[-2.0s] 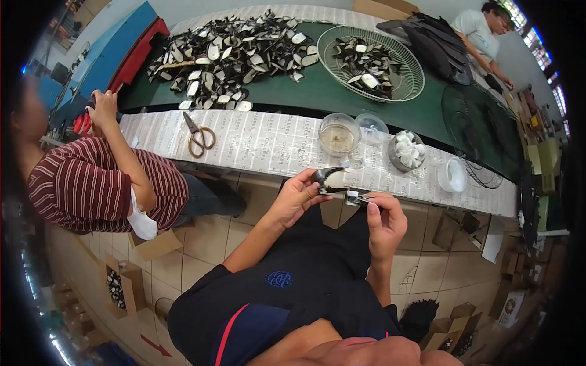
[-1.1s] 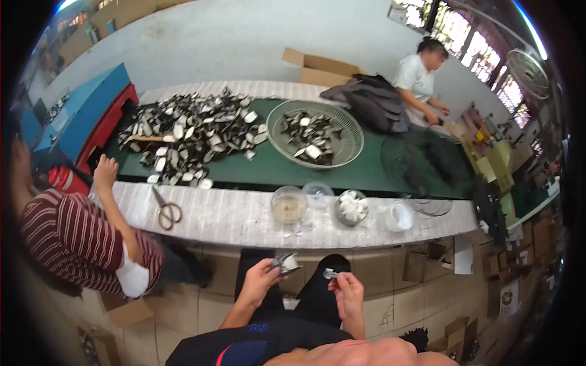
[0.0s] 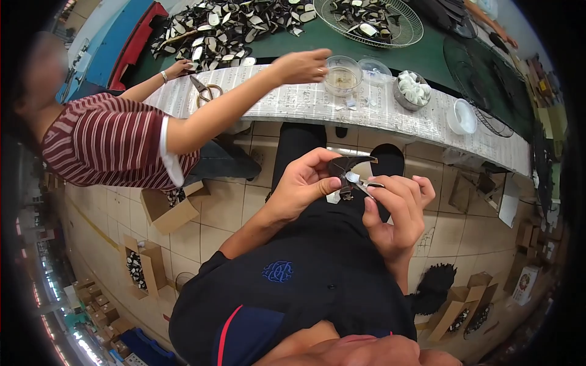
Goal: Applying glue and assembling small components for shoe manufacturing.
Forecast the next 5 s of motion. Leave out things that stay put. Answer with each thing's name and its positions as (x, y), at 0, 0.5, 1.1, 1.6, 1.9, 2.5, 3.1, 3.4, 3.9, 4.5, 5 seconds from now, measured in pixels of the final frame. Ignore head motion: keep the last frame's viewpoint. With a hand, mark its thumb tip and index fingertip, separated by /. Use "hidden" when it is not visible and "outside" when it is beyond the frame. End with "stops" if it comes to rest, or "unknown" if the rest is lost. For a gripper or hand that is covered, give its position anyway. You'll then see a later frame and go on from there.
metal clip with white swab: (360, 182) (391, 185) (389, 156) (384, 154) (394, 152) (400, 149) (398, 146) (381, 147) (390, 140) (399, 147) (384, 148)
black and white shoe heel piece: (348, 171) (352, 162) (363, 153) (367, 153) (369, 154) (369, 154) (370, 153) (367, 149) (368, 149) (366, 142) (365, 142)
left hand: (338, 182)/(342, 163) (339, 172)/(344, 156) (355, 164)/(352, 155) (359, 163)/(359, 151) (362, 162)/(361, 152) (362, 162)/(361, 153) (356, 153)/(355, 151) (359, 154)/(358, 149) (361, 153)/(361, 147) (356, 146)/(356, 142) (357, 143)/(355, 141)
right hand: (368, 198)/(375, 189) (390, 202)/(399, 198) (393, 170)/(400, 163) (386, 169)/(393, 160) (393, 165)/(401, 157) (400, 162)/(408, 155) (402, 160)/(411, 155) (384, 160)/(393, 153) (391, 152)/(397, 147) (403, 158)/(411, 153) (387, 160)/(394, 152)

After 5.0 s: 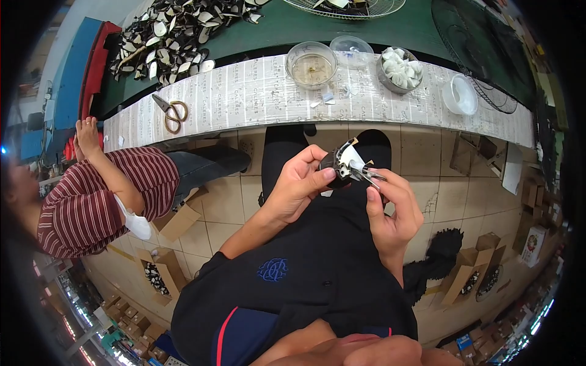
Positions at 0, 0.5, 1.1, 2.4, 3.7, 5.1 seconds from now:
metal clip with white swab: (364, 174) (370, 172) (367, 172) (386, 168) (390, 168) (327, 205)
black and white shoe heel piece: (342, 165) (342, 165) (339, 164) (342, 167) (344, 166) (330, 176)
left hand: (332, 170)/(331, 163) (332, 169)/(330, 163) (328, 168)/(328, 161) (328, 167)/(329, 167) (329, 171)/(331, 164) (312, 183)/(323, 158)
right hand: (369, 188)/(377, 181) (372, 187)/(382, 180) (372, 185)/(382, 179) (389, 181)/(399, 176) (397, 181)/(406, 176) (331, 220)/(333, 217)

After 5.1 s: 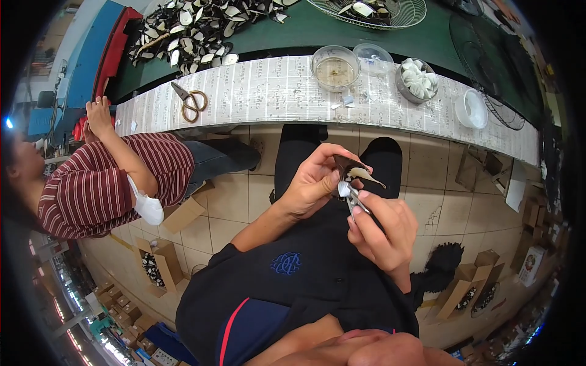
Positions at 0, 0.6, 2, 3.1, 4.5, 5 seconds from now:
metal clip with white swab: (352, 197) (413, 194) (355, 138) (385, 161) (349, 166) (348, 169)
black and white shoe heel piece: (354, 171) (385, 16) hidden hidden hidden hidden
black and white shoe heel piece: hidden hidden (256, 108) (336, 135) (343, 153) (342, 149)
left hand: (337, 176)/(349, 153) (382, 23)/(380, 3) (243, 104)/(258, 98) (328, 144)/(336, 128) (330, 167)/(340, 143) (330, 163)/(339, 140)
right hand: (354, 212)/(357, 208) (426, 205)/(426, 199) (366, 148)/(359, 145) (397, 169)/(402, 161) (357, 178)/(363, 169) (354, 181)/(359, 173)

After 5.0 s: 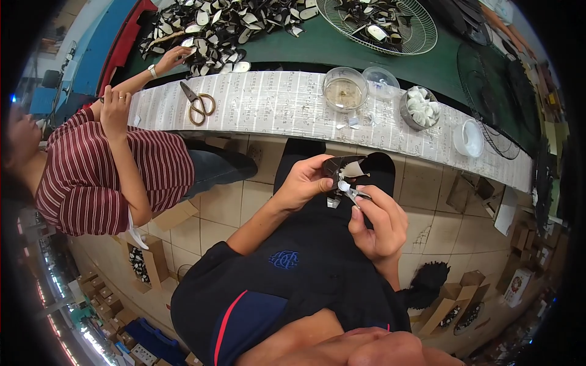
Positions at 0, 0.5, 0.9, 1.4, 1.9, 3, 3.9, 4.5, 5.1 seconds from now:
metal clip with white swab: (352, 192) (375, 182) (368, 179) (363, 174) (384, 165) (354, 174) (364, 172) (377, 166) (371, 172)
left hand: (334, 183)/(343, 162) (335, 179)/(347, 162) (339, 181)/(348, 167) (338, 183)/(348, 167) (337, 182)/(348, 168) (334, 177)/(345, 168) (335, 172)/(337, 164) (339, 171)/(342, 165) (341, 172)/(344, 167)
right hand: (356, 203)/(361, 197) (373, 196)/(384, 195) (373, 192)/(381, 189) (369, 186)/(376, 187) (383, 180)/(392, 180) (361, 189)/(368, 185) (367, 186)/(375, 180) (380, 179)/(387, 176) (375, 185)/(384, 180)

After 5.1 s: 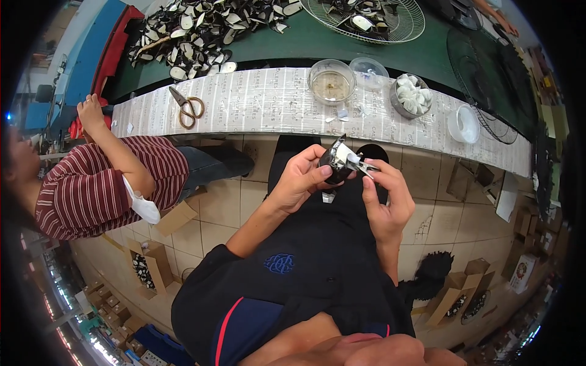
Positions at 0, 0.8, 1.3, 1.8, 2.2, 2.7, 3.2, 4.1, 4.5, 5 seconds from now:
metal clip with white swab: (360, 165) (370, 160) (357, 167) (369, 158) (405, 153) (405, 165) (408, 155) (396, 149) (406, 161) (409, 174)
black and white shoe heel piece: hidden hidden hidden hidden hidden hidden hidden hidden (209, 67) (232, 98)
left hand: (329, 166)/(333, 161) (327, 165)/(330, 161) (328, 166)/(329, 160) (325, 164)/(327, 159) (334, 161)/(339, 151) outside (214, 51)/(209, 47) (200, 67)/(188, 61) (211, 55)/(210, 61) (230, 99)/(225, 92)
right hand: (365, 177)/(374, 172) (378, 172)/(385, 167) (361, 180)/(370, 173) (370, 171)/(378, 166) (413, 163)/(418, 155) (412, 191)/(416, 179) (415, 160)/(416, 156) (405, 157)/(407, 153) (414, 170)/(414, 165) (417, 181)/(416, 177)

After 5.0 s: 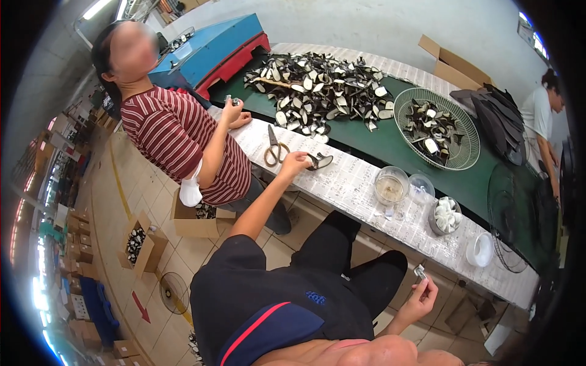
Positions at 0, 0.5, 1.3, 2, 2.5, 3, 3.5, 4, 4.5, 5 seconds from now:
metal clip with white swab: (420, 274) (403, 255) (381, 243) (370, 239) (372, 243) (380, 242) (373, 239) (385, 233) (398, 234) (384, 235)
black and white shoe heel piece: (312, 162) (294, 171) (365, 227) (363, 236) (363, 240) (361, 236) stops
black and white shoe heel piece: (324, 161) (329, 139) stops
left hand: (310, 162)/(309, 155) (289, 158)/(295, 160) (357, 230)/(371, 215) (354, 240)/(367, 228) (354, 242)/(365, 231) (353, 239)/(361, 232) (356, 240)/(362, 234) (358, 237)/(364, 231) stops
right hand: (425, 280)/(425, 277) (411, 261)/(411, 258) (385, 251)/(390, 247) (370, 248)/(377, 243) (375, 250)/(379, 247) (380, 253)/(387, 252) (372, 250)/(378, 252) (381, 244)/(386, 245) (392, 245)/(398, 246) (382, 246)/(389, 246)

